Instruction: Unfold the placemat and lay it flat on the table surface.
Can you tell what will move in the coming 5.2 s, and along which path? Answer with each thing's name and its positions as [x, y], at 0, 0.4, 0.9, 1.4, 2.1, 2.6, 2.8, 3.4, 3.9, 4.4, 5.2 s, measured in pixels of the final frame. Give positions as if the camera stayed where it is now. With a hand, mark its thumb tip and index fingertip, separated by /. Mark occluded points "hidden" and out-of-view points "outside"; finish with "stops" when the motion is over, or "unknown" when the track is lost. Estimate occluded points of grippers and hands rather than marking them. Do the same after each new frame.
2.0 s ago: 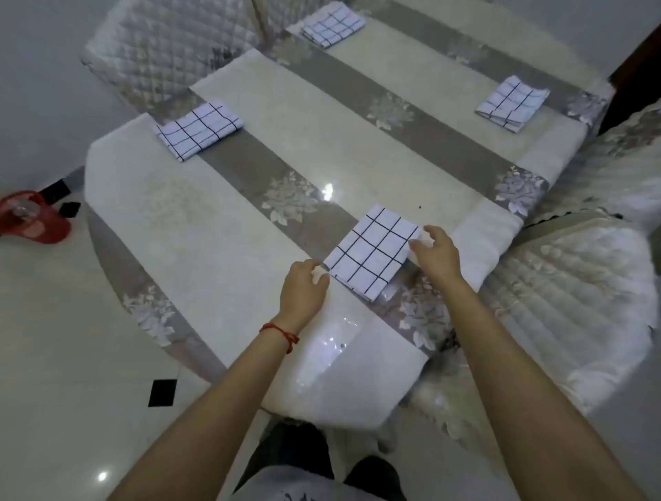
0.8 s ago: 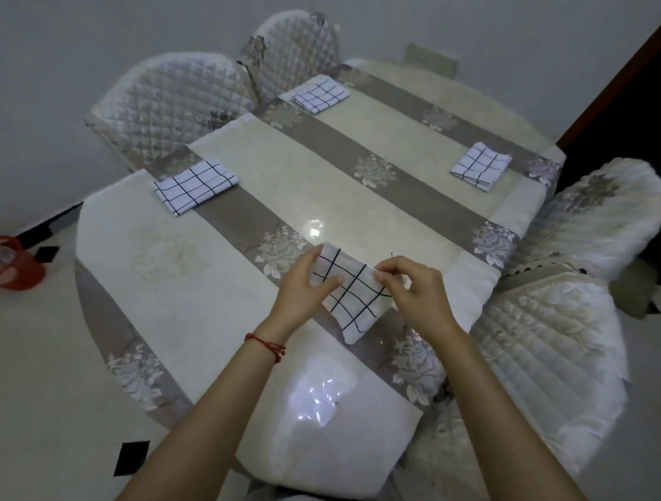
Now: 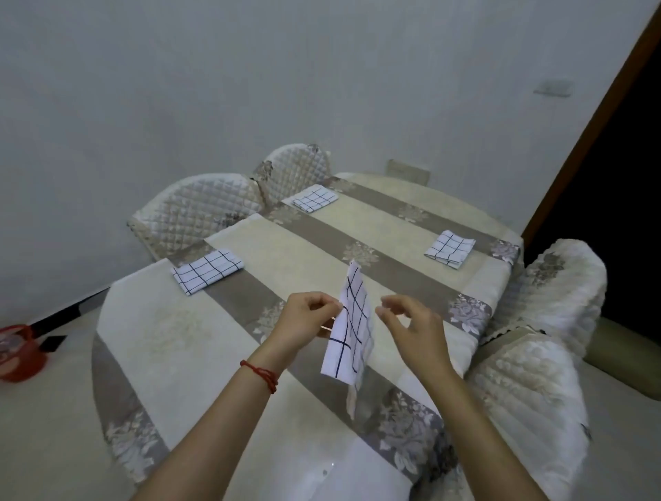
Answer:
white checkered placemat: [351, 333] [341, 340] [367, 341] [367, 357] [350, 376] [369, 369] [370, 367] [374, 317] [334, 360] [346, 362] [355, 360]
left hand: [339, 304]/[344, 311] [350, 292]/[361, 305] [366, 317]/[374, 309] [340, 311]/[346, 322] [332, 279]/[340, 293] [361, 291]/[365, 289] [388, 335]/[371, 309] [316, 300]/[323, 310] [340, 268]/[348, 276] [356, 276]/[357, 285] [349, 275]/[359, 284]
right hand: [378, 306]/[378, 302] [356, 304]/[356, 313] [377, 314]/[364, 319] [392, 310]/[391, 321] [358, 307]/[356, 316] [376, 291]/[371, 304] [387, 274]/[382, 280] [446, 239]/[440, 244] [355, 271]/[351, 281] [358, 275]/[353, 277] [368, 282]/[361, 288]

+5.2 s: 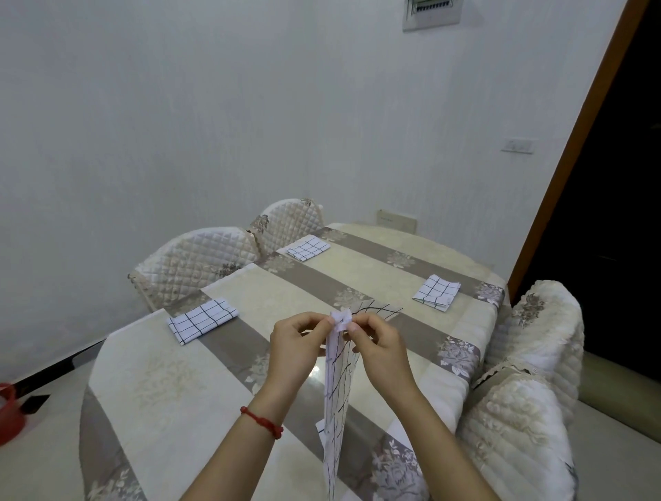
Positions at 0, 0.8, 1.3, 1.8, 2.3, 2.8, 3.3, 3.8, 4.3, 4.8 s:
white checkered placemat: [337, 398] [295, 361] [289, 311] [341, 311] [343, 371] [346, 372] [351, 379] [341, 384] stops
left hand: [330, 317]/[339, 325] [203, 285]/[209, 292] [172, 256]/[179, 263] [214, 353]/[213, 351] [275, 457]/[288, 460] [317, 490]/[314, 487] outside [339, 386]/[329, 392] [336, 383]/[316, 388] [337, 383]/[315, 384]
right hand: [347, 323]/[341, 329] [391, 285]/[383, 292] [383, 237]/[378, 243] [429, 269]/[425, 271] [432, 340]/[430, 343] [426, 354]/[421, 353] [422, 346]/[423, 350] [343, 371]/[328, 362] [339, 375]/[328, 373] [319, 346]/[302, 337]

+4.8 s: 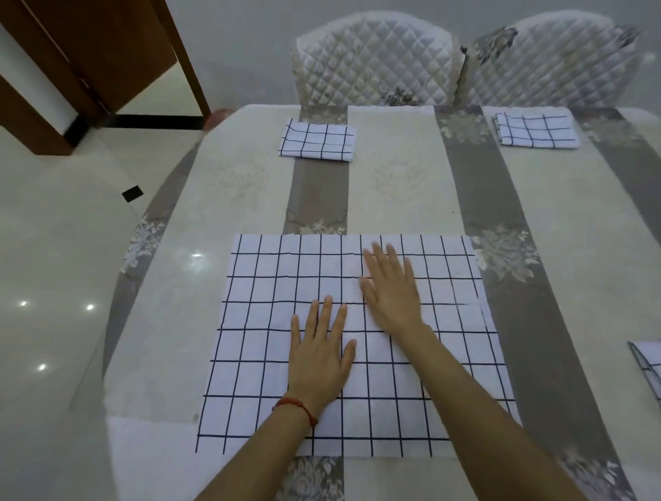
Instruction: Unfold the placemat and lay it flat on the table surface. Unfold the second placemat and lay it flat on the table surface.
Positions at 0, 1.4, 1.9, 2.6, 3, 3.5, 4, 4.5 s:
white checkered placemat: [649, 367] [649, 367] [649, 367] [649, 367] [649, 367] [649, 367] outside outside
left hand: [349, 332]/[337, 306] [294, 263]/[282, 237] [334, 328]/[323, 301] [303, 345]/[292, 315] [432, 419]/[424, 397] [654, 438]/[629, 400] outside outside
right hand: [366, 275]/[370, 245] [369, 309]/[376, 277] [370, 309]/[374, 279] [411, 349]/[415, 321] [594, 455]/[585, 431] outside outside outside

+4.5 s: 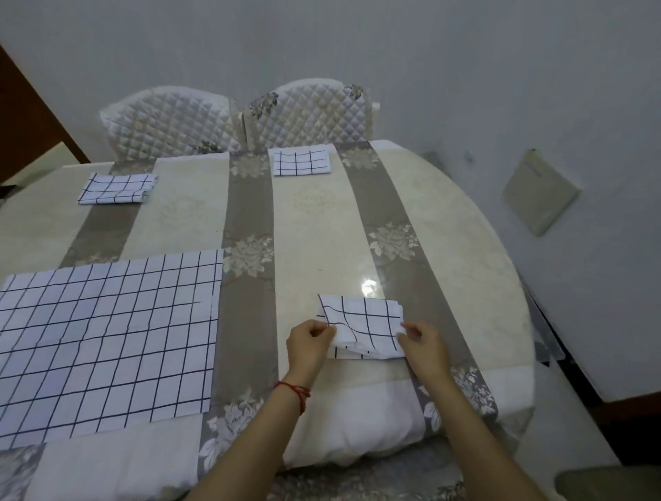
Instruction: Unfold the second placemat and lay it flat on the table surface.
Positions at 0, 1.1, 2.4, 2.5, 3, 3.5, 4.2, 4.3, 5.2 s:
white checkered placemat: [362, 327] [317, 321] [331, 282] [329, 292] [305, 265] [288, 272] [295, 309] [296, 314] [339, 299]
left hand: [333, 326]/[335, 333] [292, 273]/[283, 292] [294, 253]/[296, 275] [272, 241]/[264, 258] [211, 182]/[217, 195] [274, 153]/[279, 172] [294, 176]/[307, 156] [305, 166]/[314, 133] [302, 63]/[298, 73]
right hand: [399, 334]/[400, 324] [356, 314]/[364, 331] [352, 251]/[334, 273] [372, 247]/[358, 275] [429, 261]/[423, 258] [303, 223]/[321, 179] [336, 204]/[330, 230] [331, 205]/[311, 209] [378, 276]/[376, 271]

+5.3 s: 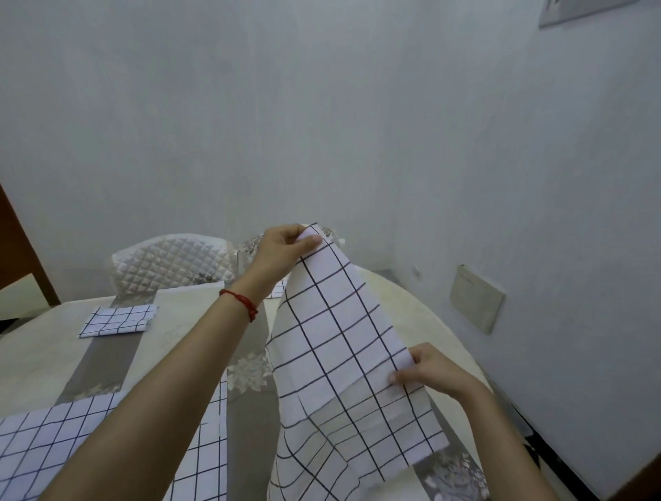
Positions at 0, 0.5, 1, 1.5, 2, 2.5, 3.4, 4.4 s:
white checkered placemat: [346, 382] [361, 394] [354, 416] [339, 421] [337, 428] [339, 427] [342, 413] [339, 412]
left hand: [318, 237]/[319, 240] [261, 283]/[258, 294] [249, 353]/[251, 360] [251, 399]/[249, 404] [243, 407]/[234, 413] [243, 432]/[244, 438] [247, 421]/[248, 432] [311, 405]/[300, 400]
right hand: [389, 378]/[388, 377] [415, 340]/[437, 335] [387, 325]/[388, 332] [363, 349]/[362, 341] [374, 398]/[378, 381] [374, 395]/[378, 374] [331, 395]/[330, 377] [331, 391]/[330, 372]

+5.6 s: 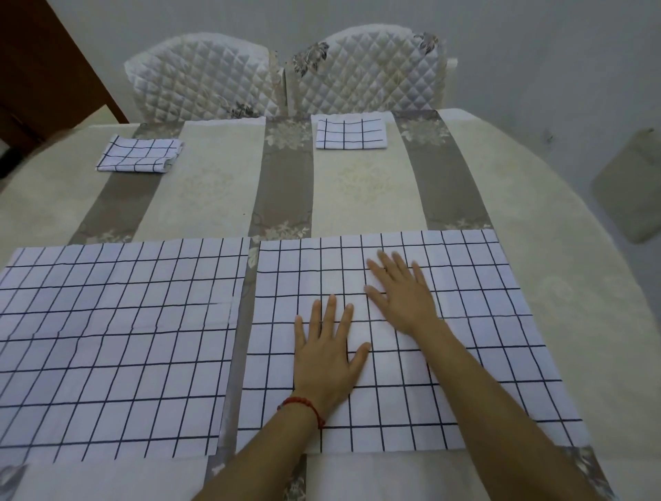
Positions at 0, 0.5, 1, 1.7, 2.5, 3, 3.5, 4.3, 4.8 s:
left hand: [365, 336]/[346, 305] [365, 338]/[346, 307] [386, 299]/[386, 270] [366, 347]/[352, 325] [356, 396]/[355, 354] unknown
right hand: [367, 285]/[371, 256] [387, 287]/[398, 260] [391, 296]/[397, 265] [390, 296]/[396, 268] [486, 403]/[495, 364] unknown

